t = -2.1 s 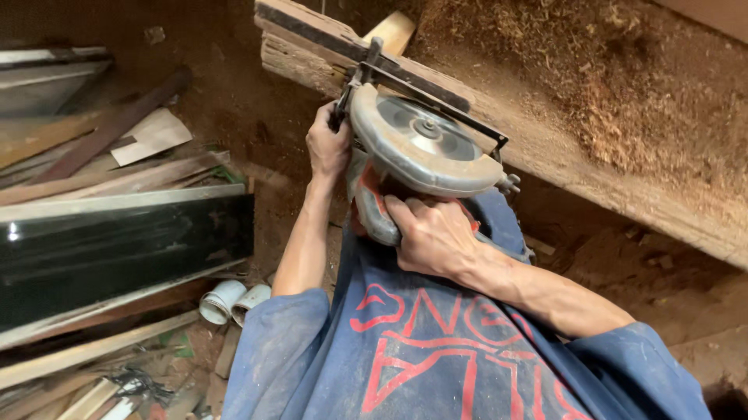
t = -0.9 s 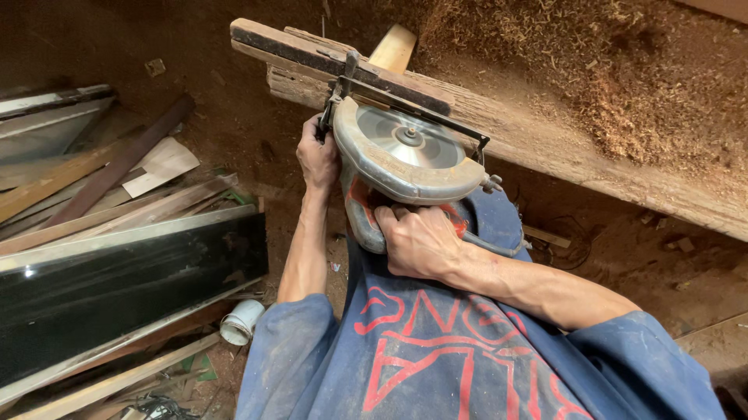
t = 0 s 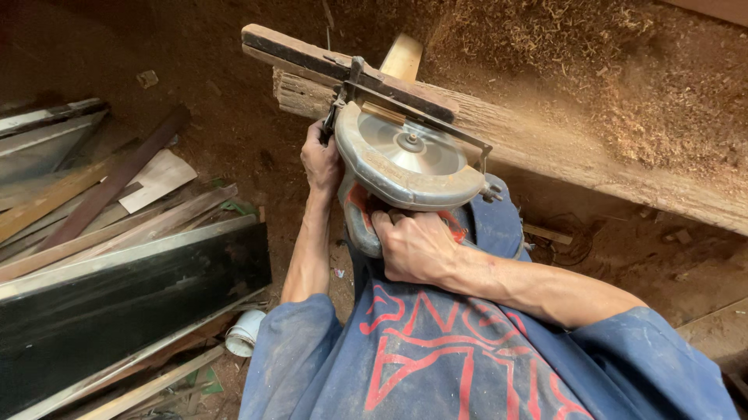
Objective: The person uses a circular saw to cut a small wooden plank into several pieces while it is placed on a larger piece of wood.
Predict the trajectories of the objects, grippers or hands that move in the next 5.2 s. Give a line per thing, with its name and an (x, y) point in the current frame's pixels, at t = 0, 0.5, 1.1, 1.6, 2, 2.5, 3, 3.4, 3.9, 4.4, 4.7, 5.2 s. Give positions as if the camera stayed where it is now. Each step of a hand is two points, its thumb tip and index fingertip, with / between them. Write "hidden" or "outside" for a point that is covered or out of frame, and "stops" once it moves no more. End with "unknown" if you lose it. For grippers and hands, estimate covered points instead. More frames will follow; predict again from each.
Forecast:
red and silver circular saw: (403, 163) (406, 166) (407, 166) (407, 166) (399, 163) (561, 128) (648, 159) (645, 159) (632, 165) (624, 178) (629, 175) (571, 163)
small yellowish wooden plank: (400, 62) (400, 62) (400, 62) (400, 62) (400, 62) (400, 62) (385, 76) (420, 77) (423, 62) (422, 59) (434, 64) (377, 70)
left hand: (337, 127)/(330, 120) (344, 125)/(338, 120) (346, 124)/(339, 120) (347, 123)/(340, 118) (320, 134)/(312, 122) (348, 99)/(327, 86) (388, 69)/(351, 70) (397, 85)/(402, 70) (393, 94)/(396, 93) (374, 84)/(370, 82) (378, 102)/(378, 83) (344, 145)/(313, 116)
right hand: (392, 250)/(386, 221) (388, 254)/(381, 224) (388, 252)/(382, 225) (391, 252)/(382, 218) (412, 257)/(389, 215) (578, 206)/(583, 156) (637, 203)/(648, 180) (627, 206)/(637, 186) (609, 214)/(626, 192) (602, 224)/(618, 199) (601, 235)/(620, 200) (550, 233)/(564, 197)

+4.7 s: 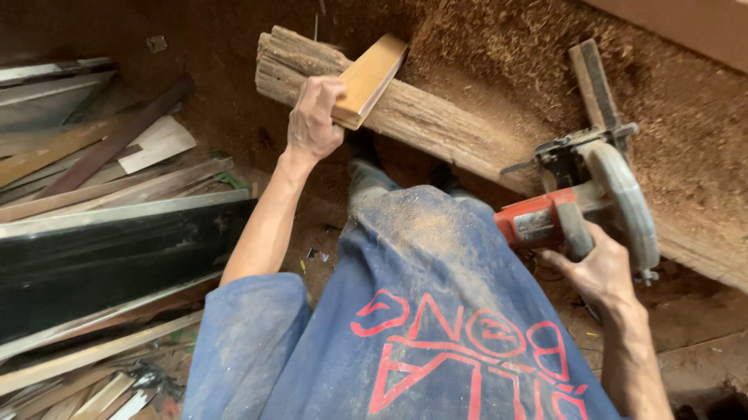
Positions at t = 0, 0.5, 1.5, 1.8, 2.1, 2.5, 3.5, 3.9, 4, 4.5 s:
red and silver circular saw: (579, 198) (505, 185) (358, 177) (359, 173) (359, 171) (359, 171) (359, 178) stops
small yellowish wooden plank: (369, 79) (293, 88) stops
left hand: (343, 103)/(340, 86) (308, 142)/(279, 111) (297, 136)/(280, 108) (298, 133)/(288, 106) (298, 132)/(292, 107) (299, 129)/(291, 114) (303, 132)/(297, 115) (308, 132)/(300, 115) stops
right hand: (546, 253)/(569, 222) (480, 249)/(496, 216) (345, 258)/(338, 230) (344, 256)/(336, 226) (343, 256)/(335, 227) (340, 255)/(331, 224) (328, 264)/(326, 236) stops

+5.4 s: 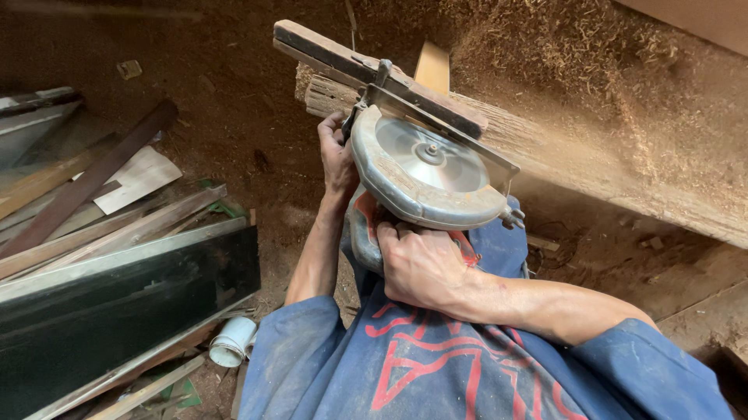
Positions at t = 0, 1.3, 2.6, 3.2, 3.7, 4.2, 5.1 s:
red and silver circular saw: (421, 175) (528, 153) (407, 170) (402, 167) (401, 165) (405, 167) (409, 167)
left hand: (359, 128)/(341, 114) (289, 137)/(281, 114) (339, 128)/(325, 108) (340, 125)/(323, 109) (342, 123)/(323, 107) (348, 123)/(327, 108) (354, 124)/(334, 109)
right hand: (397, 263)/(390, 235) (507, 220)/(518, 180) (397, 256)/(391, 232) (394, 253)/(386, 221) stops

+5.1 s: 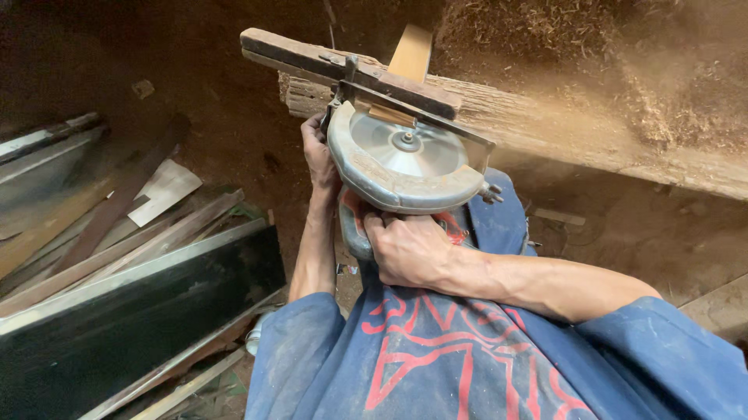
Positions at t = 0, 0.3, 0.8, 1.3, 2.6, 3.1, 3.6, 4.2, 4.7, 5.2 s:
red and silver circular saw: (400, 165) (401, 165) (394, 160) (426, 168) (625, 116) (610, 120) (593, 133) (608, 120) stops
small yellowish wooden plank: (409, 61) (409, 61) (409, 61) (409, 61) (347, 81) (356, 124) (359, 111) (260, 29) (345, 97) (346, 97)
left hand: (345, 127)/(325, 115) (342, 127)/(324, 115) (328, 128)/(307, 120) (341, 162)/(308, 140) (341, 104)/(311, 92) (321, 207)/(312, 219) (377, 122)/(334, 92) (288, 26)/(190, 20) (349, 119)/(309, 107) (360, 128)/(321, 116)
right hand: (388, 255)/(378, 221) (389, 256)/(379, 224) (398, 252)/(382, 214) (500, 272)/(476, 227) (631, 182)/(635, 157) (614, 180)/(623, 168) (597, 191)/(608, 182) (611, 178)/(625, 168) (607, 180)/(625, 172) (610, 195)/(620, 169)

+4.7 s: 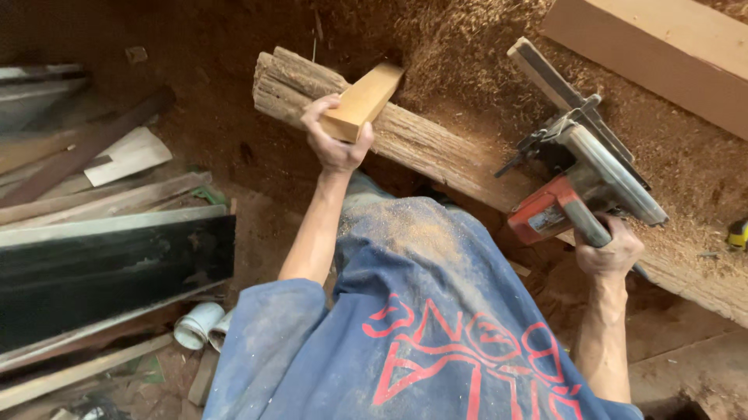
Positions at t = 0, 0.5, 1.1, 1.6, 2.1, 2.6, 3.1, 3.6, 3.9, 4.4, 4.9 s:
red and silver circular saw: (584, 175) (584, 170) (541, 178) (460, 176) (397, 180) (389, 181) stops
small yellowish wooden plank: (363, 99) (361, 101) (363, 108) (362, 101) (381, 64) stops
left hand: (363, 120)/(328, 100) (371, 132)/(338, 112) (374, 137)/(337, 114) (347, 139)/(306, 100) (340, 145)/(307, 110) (334, 130)/(318, 106) (331, 129)/(320, 102) (332, 125)/(328, 103) (334, 125)/(327, 106) (336, 128)/(321, 112) (337, 126)/(321, 110)
right hand: (577, 222)/(594, 217) (579, 235)/(589, 214) (532, 223)/(542, 192) (460, 266)/(460, 226) (393, 259)/(375, 222) (372, 256)/(364, 223) (374, 256)/(365, 225) (374, 253)/(368, 228) (375, 252)/(368, 226) (373, 252)/(367, 230) (373, 253)/(363, 224)

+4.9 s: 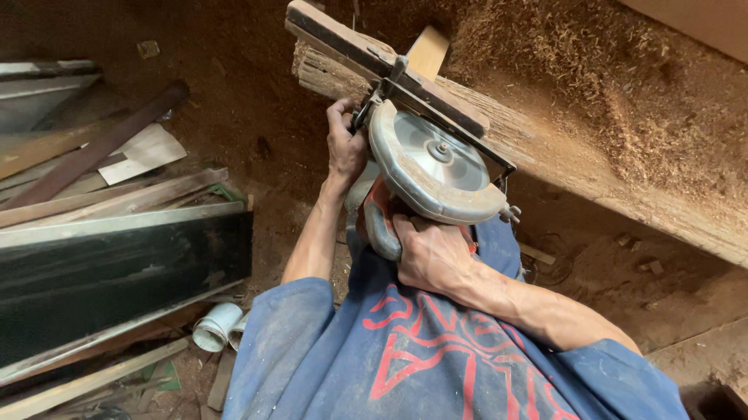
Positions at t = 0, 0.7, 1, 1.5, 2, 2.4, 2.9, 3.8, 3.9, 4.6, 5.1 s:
red and silver circular saw: (424, 171) (481, 170) (586, 156) (597, 164) (605, 157) (605, 155) (599, 149) (593, 148) (595, 151) (597, 154) (598, 159)
small yellowish wooden plank: (425, 55) (425, 55) (396, 69) (438, 15) (450, 20) (444, 23) (435, 16) (440, 27) (435, 23) (442, 50) (417, 38)
left hand: (368, 116)/(349, 99) (344, 131)/(325, 96) (367, 108)/(390, 77) (414, 13)/(417, 18) (428, 61)/(436, 64) (426, 52)/(433, 57) (409, 68)/(413, 74) (470, 64)/(474, 68) (444, 63)/(445, 67) (443, 105)/(444, 107) (405, 60)/(408, 45)
right hand: (408, 251)/(397, 221) (495, 255)/(490, 209) (562, 211)/(583, 176) (575, 210)/(593, 189) (582, 205)/(596, 185) (580, 202)/(596, 182) (578, 198)/(592, 180) (572, 200)/(585, 183) (573, 201)/(586, 184) (573, 209)/(586, 189) (589, 212)/(604, 181)

